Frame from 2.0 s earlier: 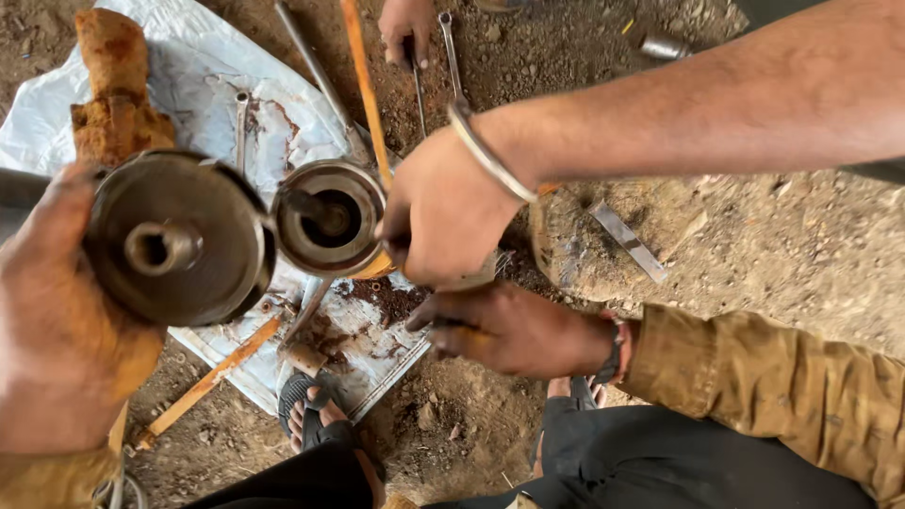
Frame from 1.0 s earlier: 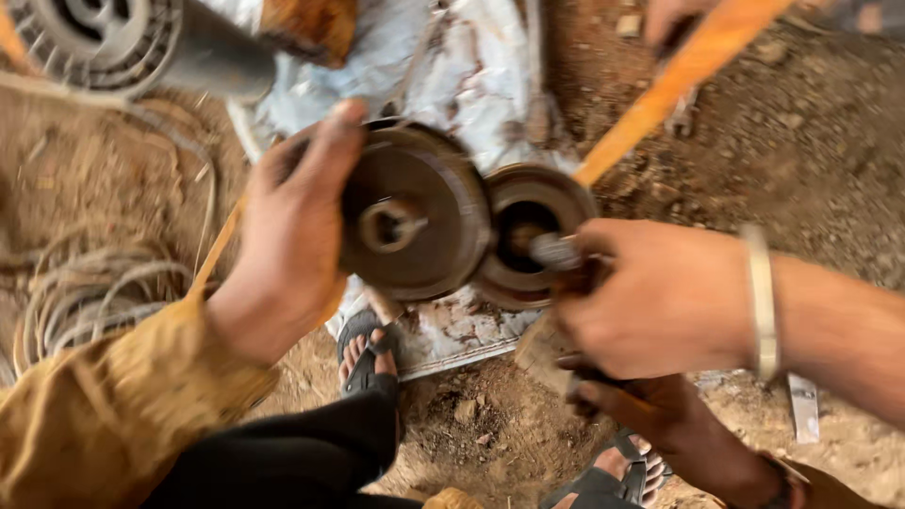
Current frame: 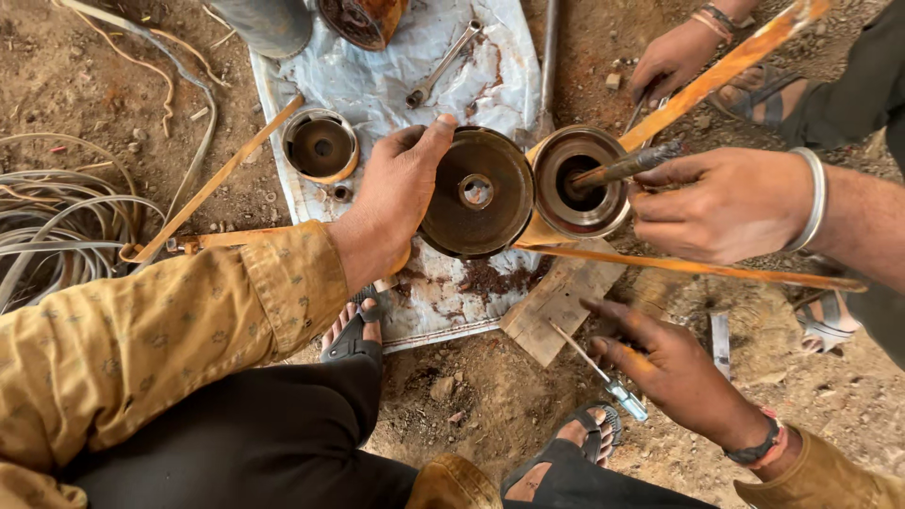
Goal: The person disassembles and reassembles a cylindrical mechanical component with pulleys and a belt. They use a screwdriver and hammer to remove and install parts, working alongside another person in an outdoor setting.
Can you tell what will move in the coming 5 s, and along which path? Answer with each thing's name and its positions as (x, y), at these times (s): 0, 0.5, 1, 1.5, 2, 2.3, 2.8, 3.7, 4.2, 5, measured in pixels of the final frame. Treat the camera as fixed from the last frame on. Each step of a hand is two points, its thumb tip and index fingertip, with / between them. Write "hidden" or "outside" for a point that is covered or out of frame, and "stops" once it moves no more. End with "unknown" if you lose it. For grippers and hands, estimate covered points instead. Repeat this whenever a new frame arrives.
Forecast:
round steel impeller disc: (474, 191) (486, 232) (572, 324) (678, 345) (583, 255) (548, 181) (308, 114) (326, 144) hidden hidden
left hand: (445, 118)/(460, 144) (475, 161)/(477, 182) (571, 236)/(579, 238) (613, 391)/(689, 316) (535, 236)/(568, 214) (496, 175)/(530, 147) (297, 116)/(295, 102) (313, 157)/(313, 136) (376, 124)/(375, 103) (525, 67)/(528, 57)
right hand: (593, 346)/(582, 295) (572, 373)/(580, 296) (628, 399)/(594, 334) (699, 357)/(661, 333) (748, 303)/(676, 276) (664, 311)/(622, 290) (629, 341)/(601, 323) (573, 357)/(555, 337) (575, 378)/(561, 355) (601, 402)/(584, 363)

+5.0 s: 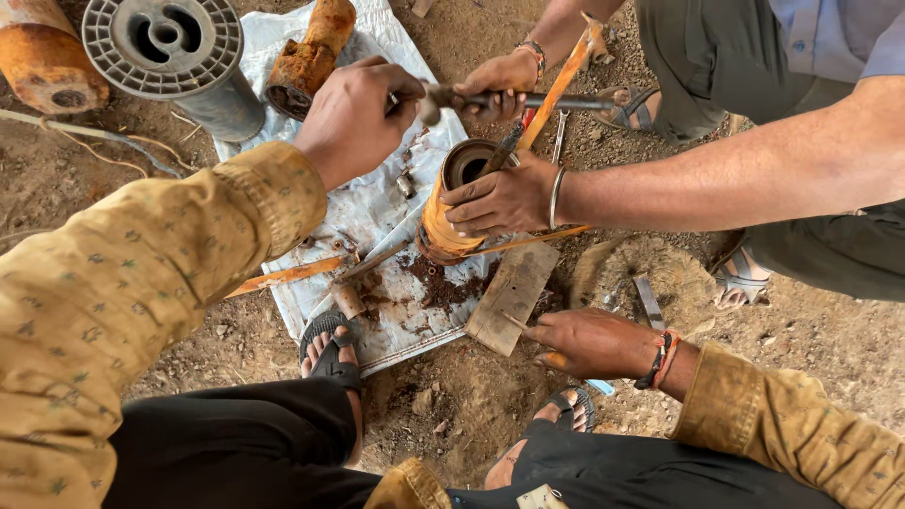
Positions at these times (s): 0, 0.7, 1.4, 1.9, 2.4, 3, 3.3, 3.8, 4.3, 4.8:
rusty orange pump body with shaft: (455, 205) (455, 205) (455, 205) (455, 205) (455, 205) (455, 205) (455, 205) (455, 205) (455, 205) (525, 240)
blue-handled screwdriver: (591, 380) (591, 380) (549, 346) (571, 355) (588, 349) (563, 395) (574, 382) (518, 337) (522, 182) (416, 190)
left hand: (410, 102)/(413, 96) (369, 228)/(359, 223) (401, 312)/(396, 298) (451, 328)/(467, 303) (345, 315)/(355, 292) (349, 402)/(363, 383) (422, 278)/(427, 273) (454, 300)/(459, 283) (523, 263)/(519, 257) (441, 222)/(438, 225)
right hand: (548, 364)/(529, 336) (583, 353)/(590, 347) (586, 380)/(579, 369) (579, 398)/(587, 385) (625, 343)/(621, 333) (597, 353)/(587, 330) (620, 363)/(616, 344) (580, 387)/(583, 372) (667, 257)/(661, 256) (645, 282)/(663, 266)

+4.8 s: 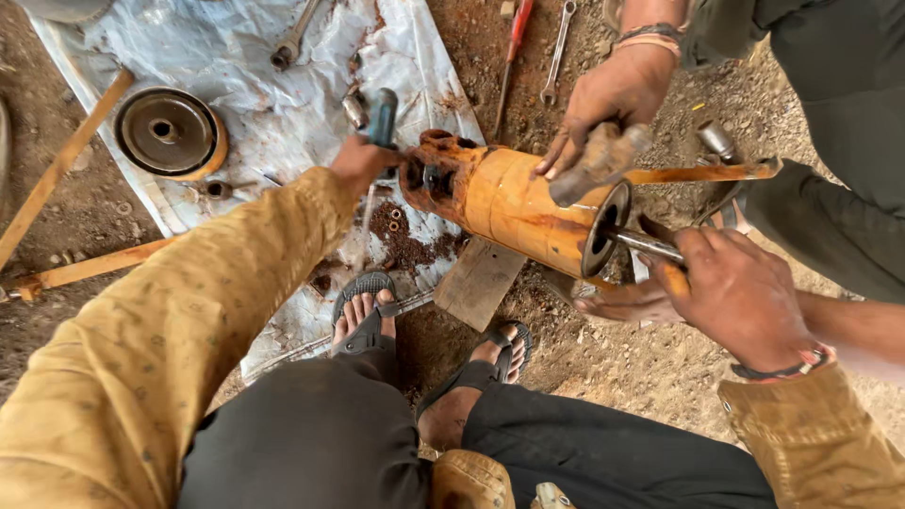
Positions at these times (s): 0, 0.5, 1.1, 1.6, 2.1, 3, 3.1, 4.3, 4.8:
rusty orange pump body with shaft: (516, 201) (487, 190) (505, 174) (531, 188) (519, 184) (495, 177) (496, 177) (501, 185) (503, 188)
blue-handled screwdriver: (376, 141) (352, 120) (382, 88) (624, 61) (483, 42) (355, 157) hidden hidden hidden
left hand: (404, 158)/(400, 159) (379, 136)/(371, 139) (416, 108)/(413, 109) (711, 53)/(675, 72) (528, 15)/(521, 30) (365, 161)/(327, 149) (380, 132)/(358, 127) (400, 117)/(396, 154) (399, 119)/(391, 143)
right hand: (658, 270)/(682, 253) (631, 255)/(646, 244) (643, 250)/(647, 222) (645, 244)/(648, 223) (653, 239)/(646, 222) (631, 243)/(643, 230) (629, 243)/(643, 231) (632, 259)/(648, 246) (638, 263)/(655, 252)

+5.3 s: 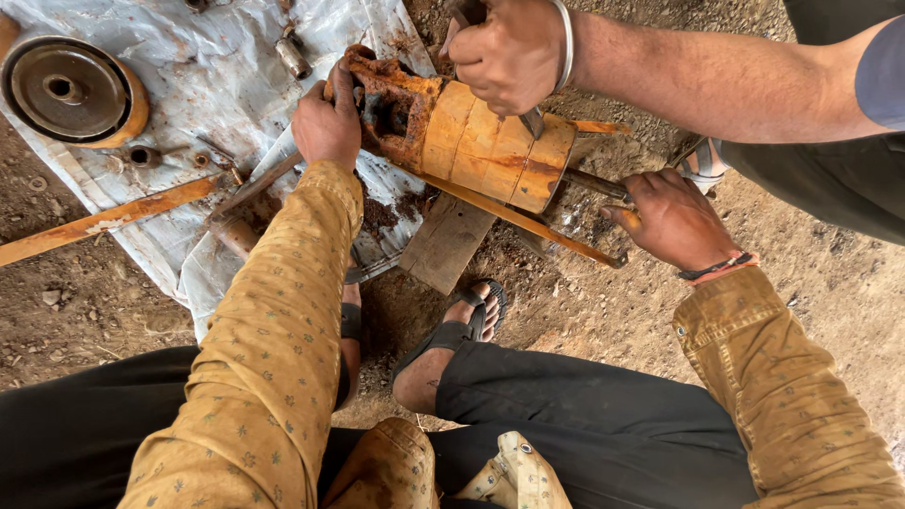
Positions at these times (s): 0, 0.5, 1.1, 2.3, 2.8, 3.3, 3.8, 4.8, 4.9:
rusty orange pump body with shaft: (464, 136) (463, 136) (459, 134) (459, 133) (445, 131) (440, 131) (431, 126) (446, 117) (446, 117)
orange ring-shaped diffuser bowl: (544, 163) (544, 163) (544, 164) (544, 164) (557, 167) (652, 205) (789, 284) (737, 303) (743, 303)
left hand: (343, 64)/(340, 99) (341, 64)/(344, 100) (340, 66)/(324, 88) (342, 61)/(328, 85) (340, 66)/(320, 88) (336, 61)/(317, 78) (339, 41)/(326, 35) (730, 227)/(692, 224) (730, 253)/(679, 240)
right hand: (607, 215)/(632, 191) (546, 231)/(604, 117) (528, 216)/(571, 110) (531, 217)/(571, 111) (546, 225)/(576, 125) (631, 248)/(692, 158) (588, 96)/(563, 52) (759, 275)/(705, 220) (787, 269)/(709, 217)

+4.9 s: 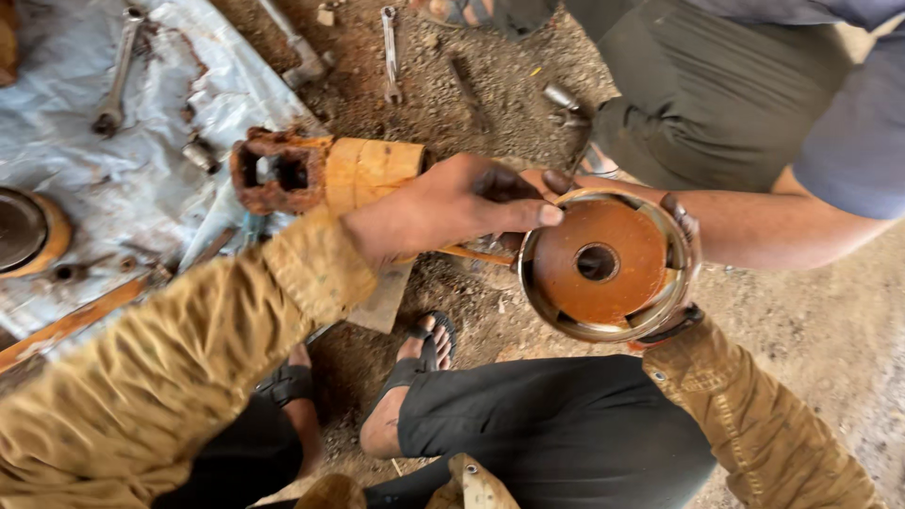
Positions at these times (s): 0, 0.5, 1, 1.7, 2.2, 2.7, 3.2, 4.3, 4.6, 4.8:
orange ring-shaped diffuser bowl: (601, 264) (367, 212) (27, 162) outside outside outside outside outside stops
long rusty orange metal strap: (71, 324) (71, 324) (71, 324) (71, 324) (71, 324) (71, 324) (71, 324) (26, 360) (71, 320) (77, 314)
left hand: (551, 222)/(533, 226) (332, 177)/(294, 171) (28, 182)/(39, 202) (35, 288)/(62, 290) (35, 397)/(52, 395) (56, 364)/(77, 364) (36, 320)/(49, 325) (72, 354)/(34, 354) (93, 321)/(69, 323) (149, 247)/(131, 242)
right hand: (623, 227)/(566, 204) (634, 184)/(534, 185) (471, 216)/(466, 206) (507, 219)/(500, 211) (521, 218)/(507, 207) (524, 211)/(520, 194) (526, 203)/(523, 188) (510, 193)/(503, 178) (525, 251)/(511, 230) (530, 293)/(508, 258)

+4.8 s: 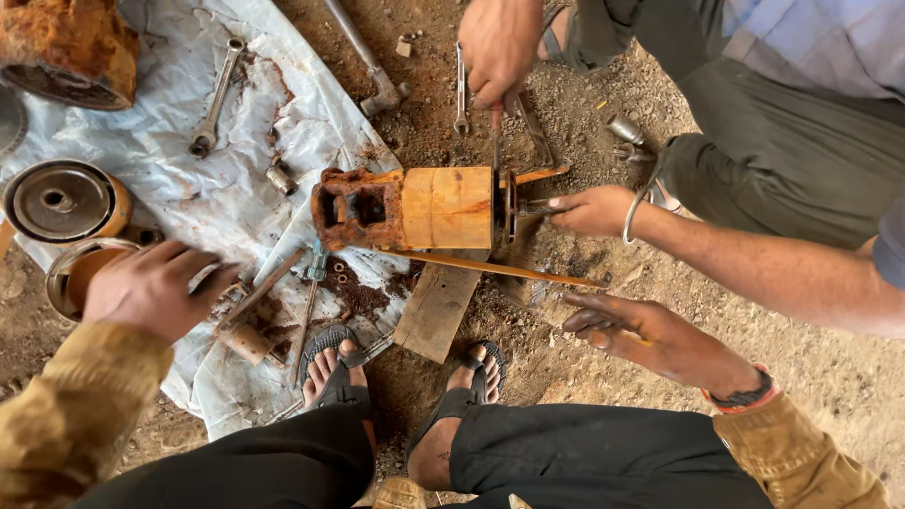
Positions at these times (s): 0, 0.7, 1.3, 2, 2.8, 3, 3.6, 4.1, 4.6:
rusty orange pump body with shaft: (413, 209) (356, 180) (381, 205) (441, 209) (446, 205) (442, 189) stops
blue-handled screwdriver: (311, 290) (311, 290) (311, 290) (311, 290) (311, 290) (311, 290) (311, 290) (295, 278) (322, 280)
long rusty orange metal strap: (163, 337) (160, 378) stops
left hand: (238, 268)/(221, 262) (323, 126)/(328, 133) (376, 144)/(364, 173) (410, 160)/(407, 181) (411, 163)/(410, 180) (401, 148)/(401, 177) (399, 122)/(384, 161) (307, 270)/(284, 264) (302, 307)/(295, 282)
right hand: (599, 341)/(574, 300) (519, 368)/(507, 362) (487, 103)/(461, 97) (484, 160)/(476, 166) (478, 160)/(480, 166) (478, 155)/(490, 157) (491, 160)/(505, 181) (528, 245)/(536, 246) (471, 405)/(455, 384)

